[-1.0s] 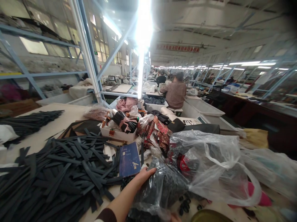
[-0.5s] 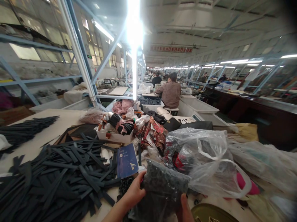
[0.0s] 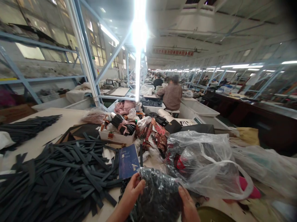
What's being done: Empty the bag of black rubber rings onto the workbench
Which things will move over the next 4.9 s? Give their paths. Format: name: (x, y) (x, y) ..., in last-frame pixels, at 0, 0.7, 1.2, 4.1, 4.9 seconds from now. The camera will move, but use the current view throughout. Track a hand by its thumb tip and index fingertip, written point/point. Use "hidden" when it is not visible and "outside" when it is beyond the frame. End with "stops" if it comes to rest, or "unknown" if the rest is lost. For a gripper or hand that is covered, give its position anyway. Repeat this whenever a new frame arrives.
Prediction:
clear plastic bag of rings: (158, 196) (160, 201) (160, 202) hidden hidden
heap of black rubber rings: (158, 200) (159, 213) outside (126, 215) (149, 183)
left hand: (144, 178)/(143, 174) (140, 178)/(135, 183) (136, 173)/(137, 176) outside/(78, 211) (148, 159)/(148, 159)
right hand: (180, 187)/(175, 182) (193, 179)/(187, 174) (202, 179)/(195, 174) (126, 221)/(131, 207) (147, 169)/(149, 160)

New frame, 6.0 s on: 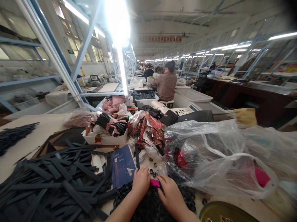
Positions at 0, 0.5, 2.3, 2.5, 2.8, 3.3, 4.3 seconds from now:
heap of black rubber rings: (153, 202) (158, 194) (158, 215) (153, 221) outside outside outside
small bright pink piece: (155, 183) hidden (151, 195) stops
left hand: (148, 173)/(150, 169) (152, 163)/(154, 161) (177, 190)/(181, 192) (179, 216)/(182, 218) (144, 208)/(153, 201) outside/(136, 216) unknown
right hand: (161, 188)/(157, 178) (148, 174)/(149, 165) (198, 211)/(195, 200) (204, 207)/(202, 199) outside/(186, 212) outside/(170, 221) outside

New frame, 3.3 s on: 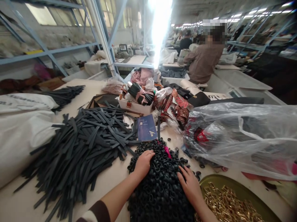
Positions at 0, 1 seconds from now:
heap of black rubber rings: (158, 182) (164, 165)
right hand: (178, 174)/(178, 167) (148, 169)/(147, 158)

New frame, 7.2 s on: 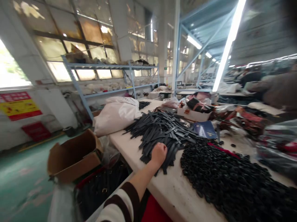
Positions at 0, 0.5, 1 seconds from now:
flat black strap: (163, 157) outside (207, 221)
left hand: (167, 149)/(165, 150) outside (221, 219)/(217, 221)

